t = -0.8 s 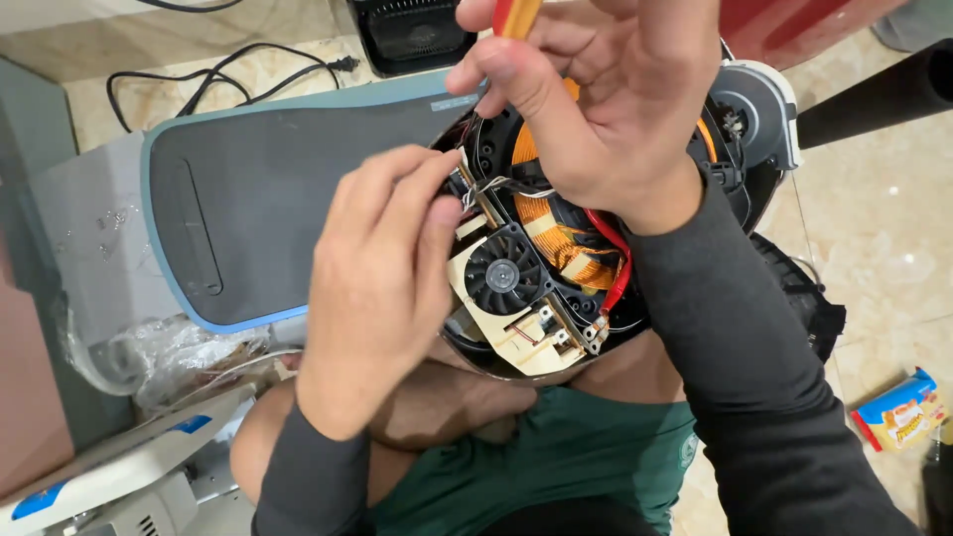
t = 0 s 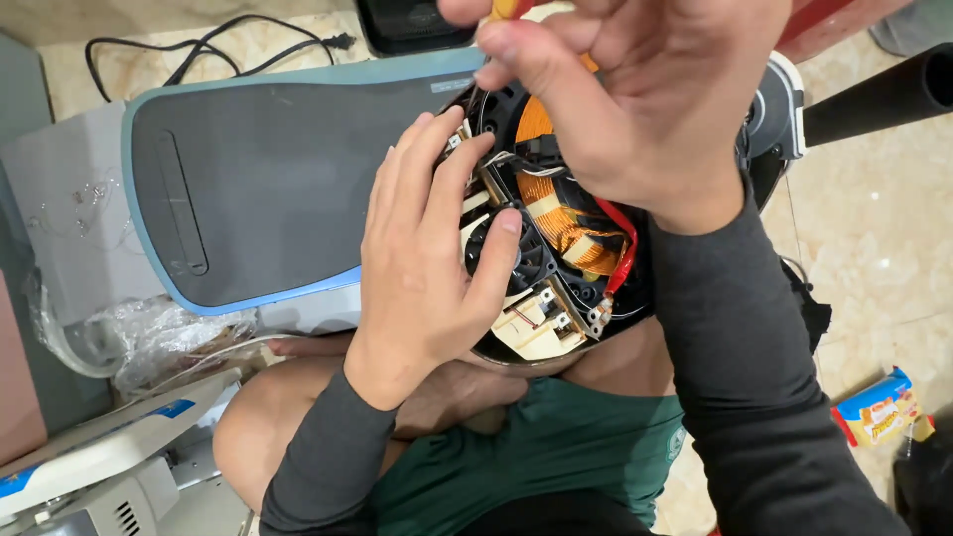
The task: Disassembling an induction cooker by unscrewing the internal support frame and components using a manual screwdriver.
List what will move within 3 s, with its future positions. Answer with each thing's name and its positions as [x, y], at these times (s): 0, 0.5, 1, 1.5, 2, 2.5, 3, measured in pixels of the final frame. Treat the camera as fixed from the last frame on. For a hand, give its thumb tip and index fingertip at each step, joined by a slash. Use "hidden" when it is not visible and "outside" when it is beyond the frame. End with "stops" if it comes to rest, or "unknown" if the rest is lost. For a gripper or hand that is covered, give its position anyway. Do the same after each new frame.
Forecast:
orange and red handled screwdriver: [497, 30] [500, 27] [489, 34] [502, 25] [499, 33] [488, 41] [484, 63]
right hand: [507, 38]/outside [496, 37]/outside [506, 30]/outside [498, 26]/outside [488, 42]/outside [488, 24]/outside [483, 21]/[533, 58]

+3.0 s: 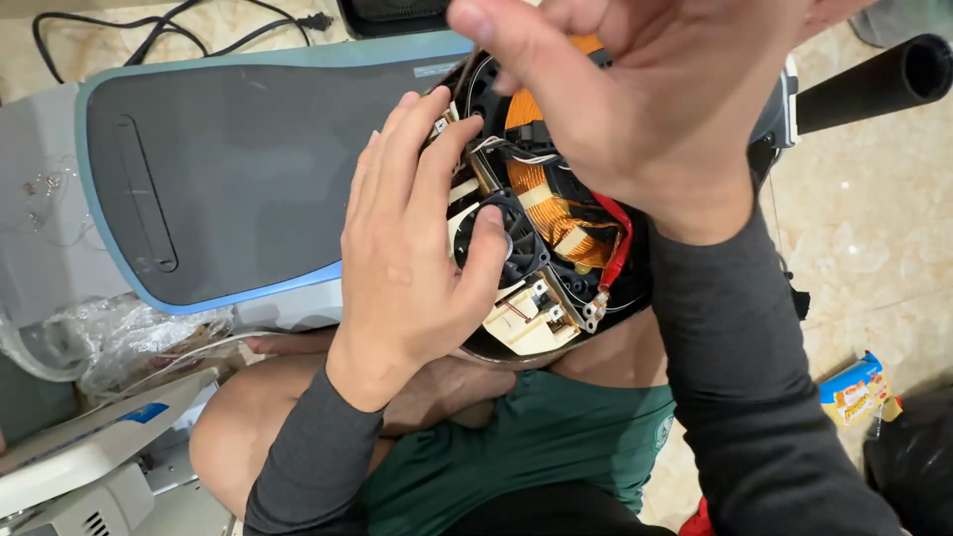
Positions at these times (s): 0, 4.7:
orange and red handled screwdriver: [484, 45] [561, 49]
right hand: outside/[536, 40] [704, 31]/[711, 21]

